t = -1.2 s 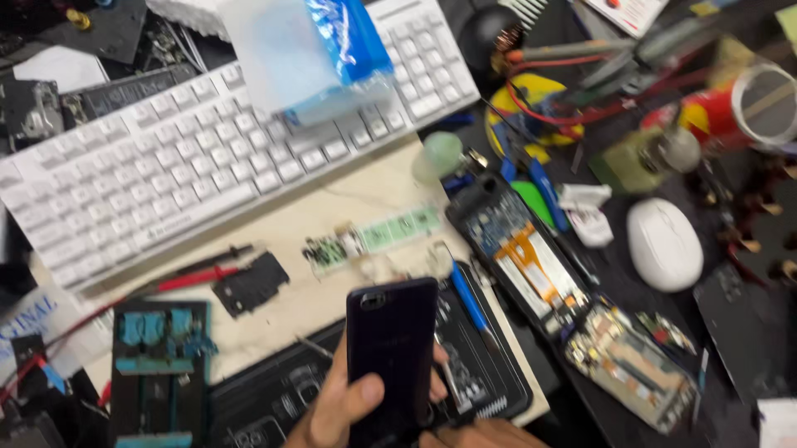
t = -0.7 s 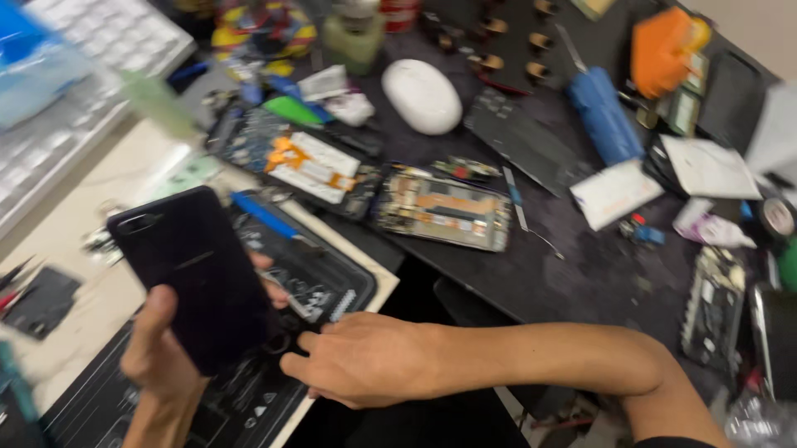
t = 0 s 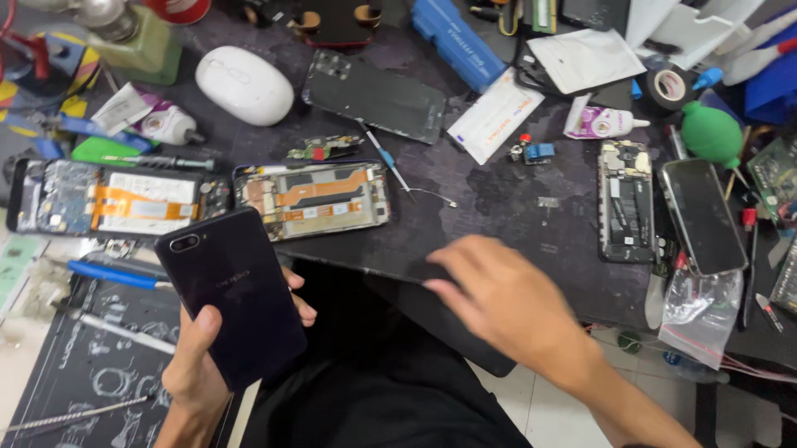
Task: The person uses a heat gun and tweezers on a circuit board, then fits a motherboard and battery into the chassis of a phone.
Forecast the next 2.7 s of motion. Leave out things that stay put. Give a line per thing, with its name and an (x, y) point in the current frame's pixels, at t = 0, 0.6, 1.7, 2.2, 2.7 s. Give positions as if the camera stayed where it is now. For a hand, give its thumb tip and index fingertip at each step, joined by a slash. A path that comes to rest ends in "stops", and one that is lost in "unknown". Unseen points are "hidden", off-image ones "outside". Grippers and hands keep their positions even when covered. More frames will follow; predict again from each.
dark purple OPPO phone: (233, 299) (495, 204) (438, 193) (163, 327) outside
flat metal pry tool with dark handle: (659, 276) (659, 276) (535, 259) (377, 236) (208, 262)
left hand: (208, 309)/(270, 259) (501, 196)/(500, 156) (409, 156)/(475, 179) (120, 323)/(210, 296) outside
right hand: (433, 288)/(439, 261) (606, 289)/(655, 260) (563, 229)/(545, 219) (334, 280)/(328, 271) (126, 371)/(108, 363)

